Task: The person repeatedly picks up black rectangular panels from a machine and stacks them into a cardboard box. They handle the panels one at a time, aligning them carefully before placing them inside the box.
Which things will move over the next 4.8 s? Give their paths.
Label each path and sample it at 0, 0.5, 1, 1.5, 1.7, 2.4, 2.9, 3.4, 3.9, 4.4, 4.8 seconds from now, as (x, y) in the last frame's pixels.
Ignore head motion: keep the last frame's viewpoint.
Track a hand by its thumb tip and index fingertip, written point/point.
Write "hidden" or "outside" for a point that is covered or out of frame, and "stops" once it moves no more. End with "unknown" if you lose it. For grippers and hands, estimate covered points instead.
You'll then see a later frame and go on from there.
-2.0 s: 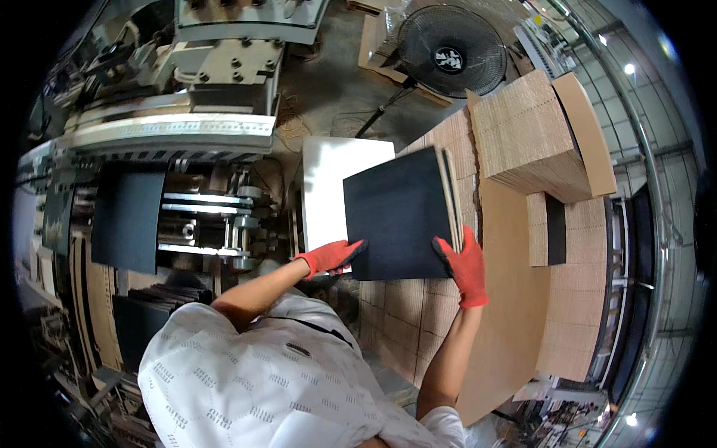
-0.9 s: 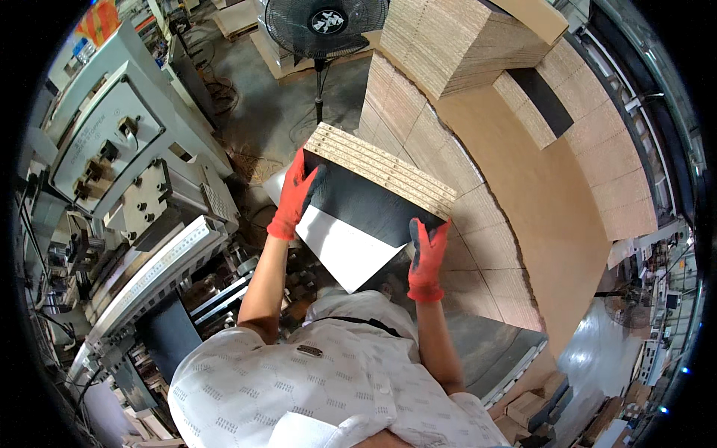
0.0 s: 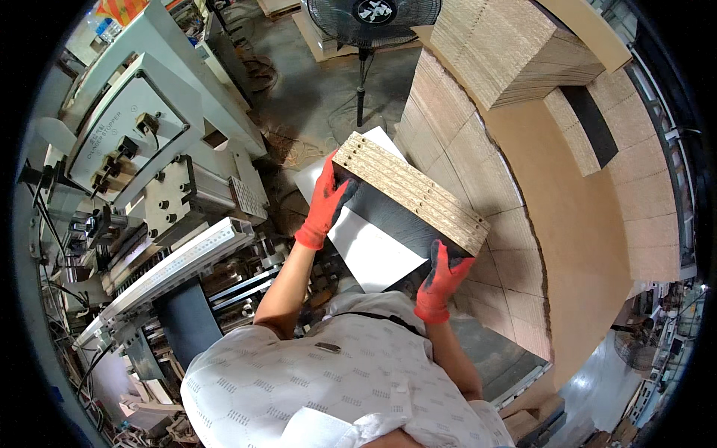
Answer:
stack of black laminated chipboard panels: (403, 204) (401, 204) (403, 205) (400, 201) (400, 203) (391, 197) (376, 190) (405, 201) (505, 215) (583, 167) (574, 119)
left hand: (353, 183)/(343, 150) (345, 177)/(340, 149) (337, 176)/(340, 148) (341, 165)/(349, 153) (337, 165)/(345, 156) (319, 166)/(330, 156) (330, 176)/(344, 171) (343, 186)/(359, 188) (449, 225)/(449, 215) (565, 136)/(566, 139) (573, 114)/(551, 101)
right hand: (442, 244)/(465, 233) (442, 247)/(462, 239) (435, 246)/(462, 235) (422, 248)/(457, 232) (424, 249)/(456, 232) (425, 244)/(452, 228) (426, 243)/(452, 226) (453, 239)/(469, 231) (575, 221)/(558, 212) (628, 203)/(616, 190) (617, 160)/(604, 153)

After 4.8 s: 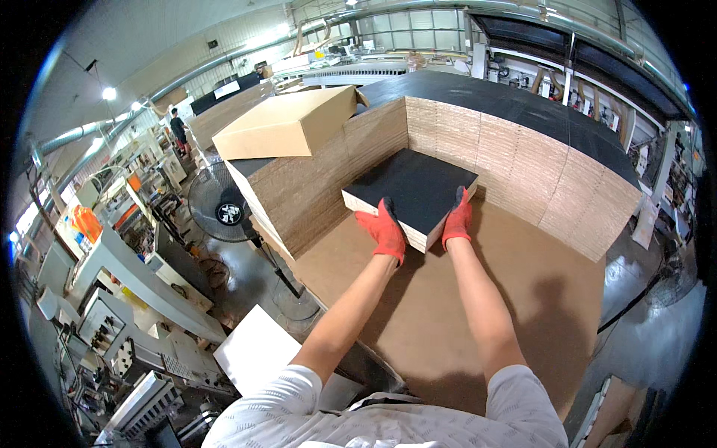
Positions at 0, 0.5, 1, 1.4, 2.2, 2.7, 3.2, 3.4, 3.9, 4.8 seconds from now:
stack of black laminated chipboard panels: (410, 193) (426, 172) (413, 172) (417, 173) (417, 173) (418, 172) (417, 177) (405, 173) (411, 175) (411, 175)
left hand: (379, 199)/(363, 202) (390, 179)/(364, 187) (386, 179)/(359, 186) (388, 180)/(362, 186) (388, 180)/(361, 186) (389, 179)/(360, 185) (395, 180)/(365, 184) (393, 187)/(374, 190) (384, 297)/(378, 284) (374, 295)/(374, 289)
right hand: (467, 188)/(460, 192) (463, 181)/(470, 170) (459, 173)/(466, 173) (459, 173)/(471, 171) (461, 174)/(471, 169) (461, 181)/(466, 168) (468, 171)/(467, 171) (461, 166)/(461, 165) (467, 171)/(467, 165) (419, 189)/(429, 167)

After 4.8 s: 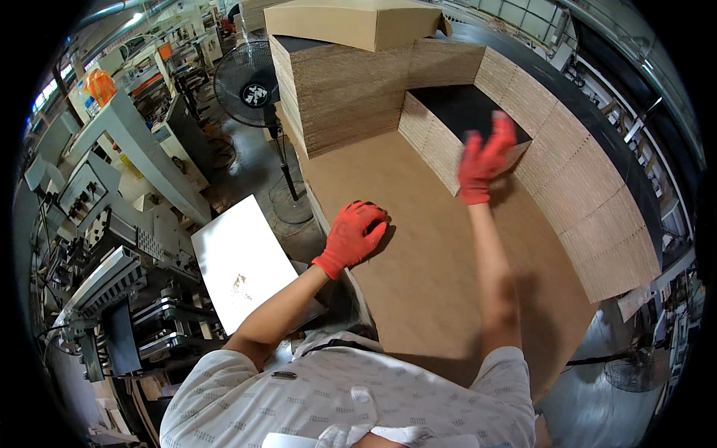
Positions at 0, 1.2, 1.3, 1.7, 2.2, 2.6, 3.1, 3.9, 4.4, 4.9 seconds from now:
left hand: (382, 225)/(383, 219) (381, 225)/(381, 219) (383, 225)/(382, 218) (386, 231)/(382, 227) (383, 226)/(383, 215) (325, 291)/(327, 277) (180, 331)/(167, 322) (167, 417)/(162, 421) (143, 377)/(129, 376) (199, 383)/(197, 374)
right hand: (473, 138)/(493, 121) (378, 153)/(371, 129) (356, 175)/(345, 153) (333, 222)/(327, 206) (326, 225)/(320, 204) (322, 221)/(319, 200) (321, 219)/(327, 202) (174, 337)/(164, 327) (172, 336)/(175, 329) (170, 339)/(173, 333)

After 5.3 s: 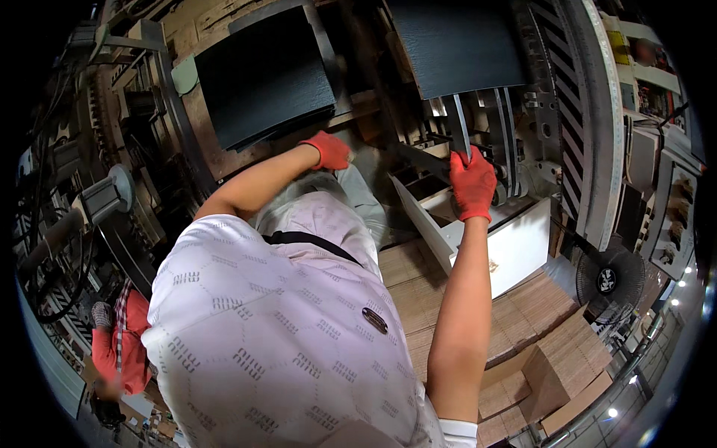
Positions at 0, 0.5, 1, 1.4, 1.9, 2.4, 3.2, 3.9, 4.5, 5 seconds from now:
left hand: (344, 167)/(341, 160) (292, 148)/(295, 163) (334, 143)/(337, 131) (339, 138)/(343, 135) (323, 158)/(309, 147) (333, 144)/(328, 139) (330, 141)/(328, 134) (322, 151)/(328, 133) (320, 154)/(324, 140) (315, 150)/(315, 140)

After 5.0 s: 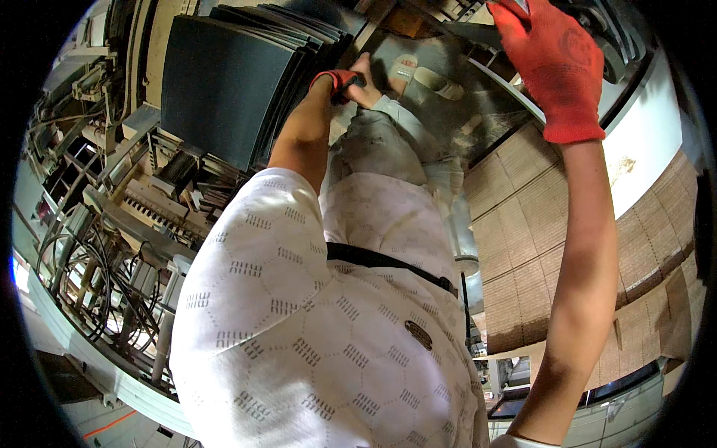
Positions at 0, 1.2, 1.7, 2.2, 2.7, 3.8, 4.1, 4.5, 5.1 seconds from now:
left hand: (360, 83)/(356, 72) (353, 84)/(348, 84) (355, 80)/(347, 85) (358, 74)/(352, 85) (366, 58)/(365, 79) (371, 76)/(367, 79) (379, 79)/(377, 85) (362, 83)/(364, 92) (384, 113)/(390, 127)
right hand: (503, 6)/(518, 8) (511, 14)/(528, 13) (499, 10)/(520, 12) (497, 10)/(520, 13) (496, 11)/(518, 13) (498, 8)/(517, 7) (494, 6)/outside (492, 6)/(510, 1) outside

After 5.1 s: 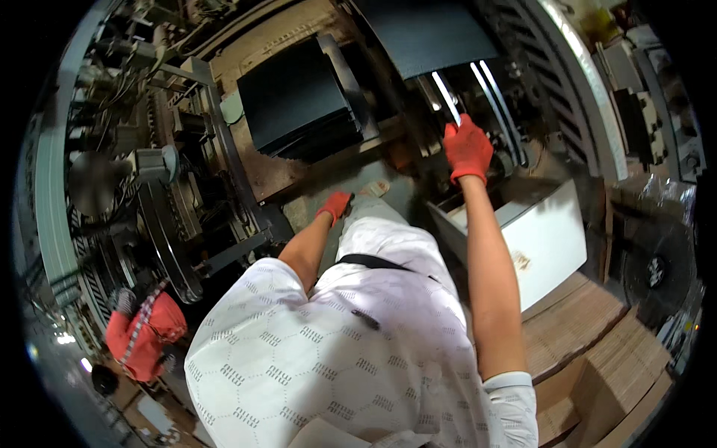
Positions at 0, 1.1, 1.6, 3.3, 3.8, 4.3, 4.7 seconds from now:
black rectangular panel: (428, 30) (428, 30) (428, 30) (467, 180) (505, 241) (517, 268) (524, 266)
black rectangular panel: (291, 94) (291, 94) (300, 95) (316, 96) (419, 34) (418, 23) (426, 20)
left hand: (352, 195)/(348, 208) (275, 132)/(255, 141) (284, 146)/(284, 148) (288, 133)/(293, 128) (394, 45)/(387, 49) (398, 30)/(396, 35) (396, 27)/(391, 33)
right hand: (452, 124)/(461, 126) (454, 122)/(463, 126) (437, 102)/(447, 104) (454, 254)/(465, 245) (449, 284)/(471, 281) (464, 307)/(483, 300) (505, 309)/(502, 309)

